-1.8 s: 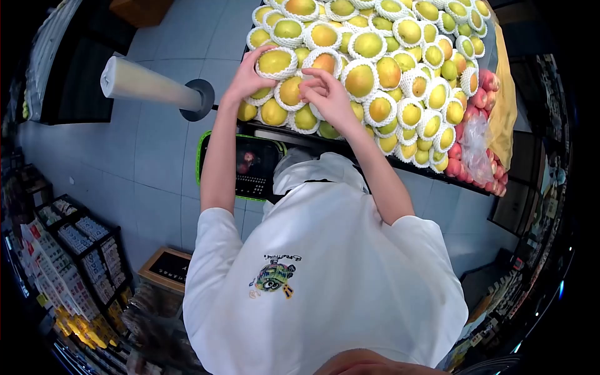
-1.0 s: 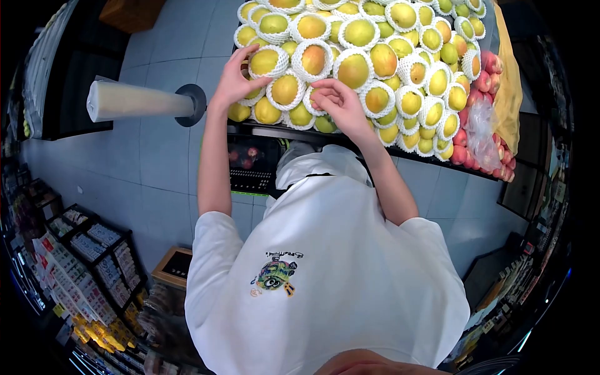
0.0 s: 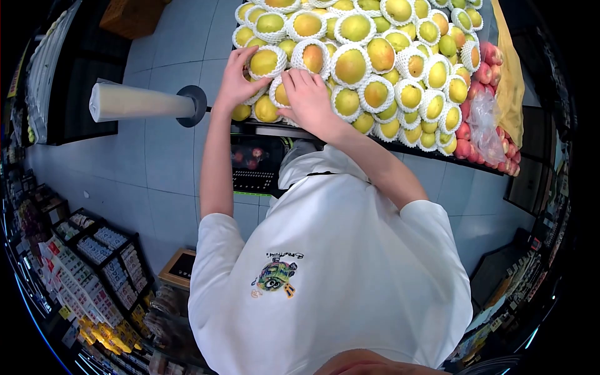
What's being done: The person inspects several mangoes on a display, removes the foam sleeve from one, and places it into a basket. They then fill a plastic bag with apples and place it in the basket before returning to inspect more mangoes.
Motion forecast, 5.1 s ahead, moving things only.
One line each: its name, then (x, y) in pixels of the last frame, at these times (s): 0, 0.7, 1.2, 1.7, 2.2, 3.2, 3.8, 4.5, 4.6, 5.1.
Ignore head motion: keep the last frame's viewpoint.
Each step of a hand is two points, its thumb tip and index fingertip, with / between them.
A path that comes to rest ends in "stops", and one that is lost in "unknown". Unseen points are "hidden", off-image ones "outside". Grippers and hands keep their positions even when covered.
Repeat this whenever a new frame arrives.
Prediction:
left hand: (270, 79)/(259, 48) (284, 72)/(281, 50) (284, 71)/(284, 52) (321, 69)/(312, 36) (323, 69)/(313, 41) (314, 77)/(297, 48) (319, 78)/(313, 38) (328, 84)/(312, 42) (326, 85)/(312, 44) (330, 89)/(310, 52)
right hand: (283, 113)/(284, 75) (325, 113)/(331, 84) (329, 110)/(332, 86) (347, 111)/(350, 92) (347, 111)/(351, 94) (347, 115)/(349, 99) (355, 118)/(356, 107) (371, 115)/(375, 106) stops

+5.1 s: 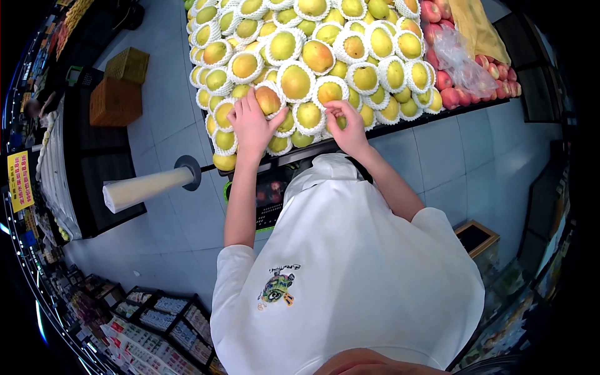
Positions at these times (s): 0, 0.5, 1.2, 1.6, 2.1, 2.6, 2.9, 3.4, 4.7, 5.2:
white foam net sleeve: (318, 66) (318, 66) (318, 66) (318, 66) (318, 66) (318, 66) (326, 57) (335, 55) (327, 56) (333, 57)
left hand: (285, 112)/(253, 90) (241, 79)/(246, 50) (247, 92)/(254, 54) (244, 80)/(242, 62) (286, 95)/(270, 78) (330, 73)/(314, 53) (328, 73)/(313, 47) (334, 73)/(324, 35) (327, 77)/(310, 42) (335, 79)/(313, 47)
right hand: (330, 115)/(326, 106) (328, 117)/(324, 108) (334, 117)/(331, 108) (332, 118)/(330, 109) (347, 112)/(345, 104) (364, 114)/(364, 108) (380, 106)/(380, 100) (390, 103)/(390, 97) (386, 99)/(386, 96) (387, 96)/(386, 91)

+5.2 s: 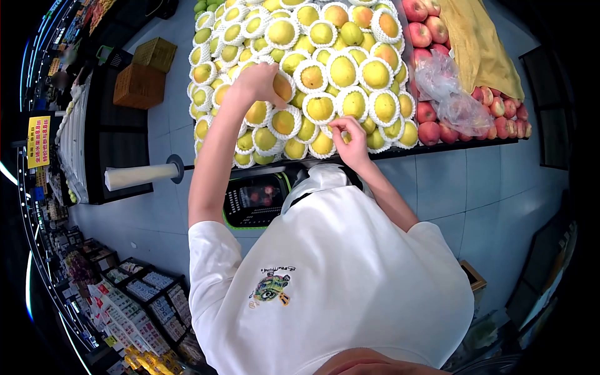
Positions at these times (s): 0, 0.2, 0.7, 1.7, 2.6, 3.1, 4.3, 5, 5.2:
yellow mango with orange blush: (280, 87) (282, 87) (282, 90) (295, 123) (255, 141) (264, 110) (228, 149) (233, 150) (239, 146)
white foam net sleeve: (285, 88) (286, 87) (270, 90) (286, 119) (244, 150) (227, 172) (229, 148) (233, 150) (240, 145)
left hand: (282, 110)/(272, 78) (288, 111)/(273, 75) (282, 106)/(263, 70) (281, 120)/(279, 106) (218, 148)/(236, 130) (196, 161)/(211, 139) (206, 147)/(219, 129) (207, 141)/(225, 126) (205, 130)/(232, 113)
right hand: (334, 128)/(332, 124) (327, 114)/(323, 109) (278, 100)/(276, 71) (292, 117)/(291, 105) (257, 141)/(251, 112) (260, 106)/(279, 78) (224, 170)/(207, 136) (235, 144)/(243, 130) (249, 143)/(248, 131)

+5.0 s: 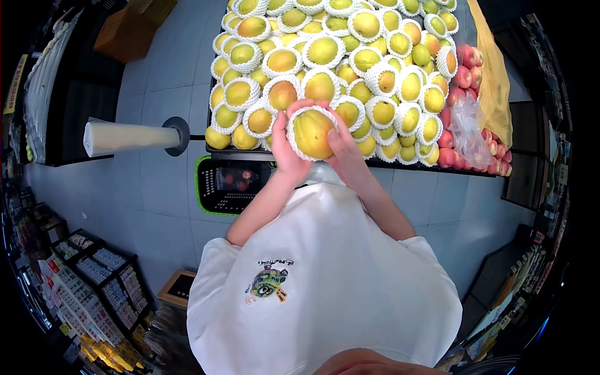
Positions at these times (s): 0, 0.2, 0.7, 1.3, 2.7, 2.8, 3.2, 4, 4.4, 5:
yellow mango with orange blush: (313, 133) (328, 131) (360, 105) (364, 70) (359, 78) (360, 78) (350, 78) stops
white foam net sleeve: (309, 133) (325, 129) (363, 104) (367, 70) (357, 77) (359, 77) (347, 80) (351, 76) stops
left hand: (274, 112)/(310, 101) (291, 97)/(324, 89) (361, 130)/(365, 78) (364, 90)/(359, 51) (347, 98)/(356, 61) (346, 97)/(356, 60) (327, 92)/(325, 66) (321, 108)/(322, 93) stops
right hand: (330, 128)/(318, 112) (349, 133)/(328, 115) (360, 109)/(359, 92) (407, 97)/(399, 82) (382, 86)/(382, 77) (373, 65)/(373, 57) (347, 61)/(346, 64) (395, 135)/(397, 129) (381, 146)/(381, 142) (385, 152)/(384, 146)

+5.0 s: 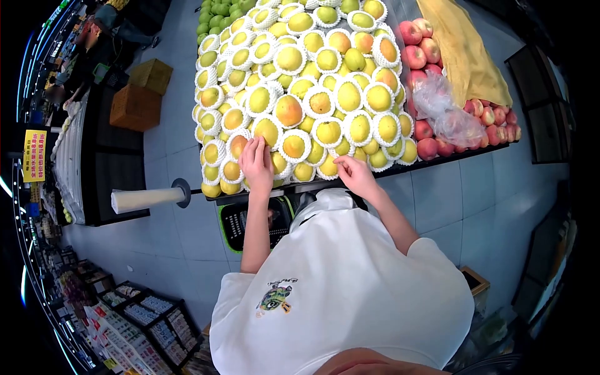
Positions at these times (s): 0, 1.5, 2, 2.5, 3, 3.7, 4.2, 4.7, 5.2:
yellow mango in foam net: (290, 59) (286, 54) (223, 93) (221, 97) (232, 94) stops
small yellow-green mango in foam net: (262, 50) (262, 50) (262, 50) (262, 50) (262, 50) (270, 51) (287, 53) (293, 59) (292, 59)
left hand: (267, 149)/(263, 138) (267, 155)/(258, 139) (263, 157)/(254, 139) (259, 157)/(251, 140) (240, 102)/(226, 82) (262, 64)/(268, 37) (288, 66)/(274, 47) (301, 68)/(288, 49) (292, 152)/(285, 143)
right hand: (340, 167)/(338, 163) (281, 65)/(292, 40) (220, 101)/(232, 76) (223, 84)/(235, 62) (290, 87)/(291, 82) (294, 146)/(292, 142) (305, 145)/(304, 141) (316, 144)/(314, 141) (313, 147)/(312, 144)

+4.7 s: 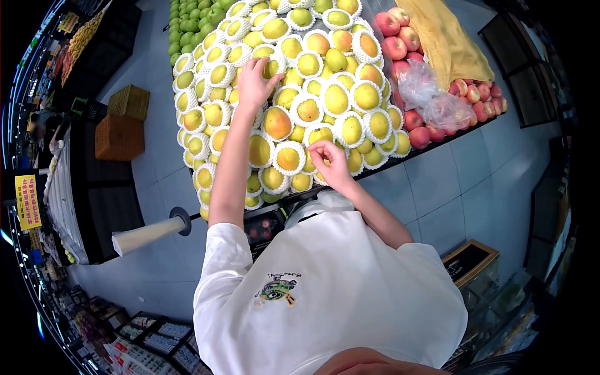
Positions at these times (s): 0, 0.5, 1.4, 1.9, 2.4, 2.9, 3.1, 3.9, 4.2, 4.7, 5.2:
black shopping basket with green rim and handle: (261, 232) (261, 232) (261, 232) (261, 232) (261, 232) (261, 232) (259, 238) (254, 243) (241, 260) (251, 265) (258, 253)
left hand: (283, 77)/(267, 59) (288, 167)/(280, 159) (283, 229)/(282, 233) (302, 248)/(303, 252) (330, 262)/(332, 265) (291, 254)/(296, 254) (282, 253)/(278, 258) (288, 262)/(282, 265) (283, 277)/(278, 279) (307, 257)/(299, 254) (311, 228)/(307, 226)
right hand: (310, 154)/(308, 151) (308, 157)/(307, 154) (294, 201)/(290, 197) (291, 223)/(285, 222) (321, 241)/(317, 241) (346, 229)/(345, 230) (339, 235)/(339, 236) (313, 241)/(312, 242) (304, 248)/(299, 245) (283, 250)/(275, 248) (294, 239)/(288, 242)

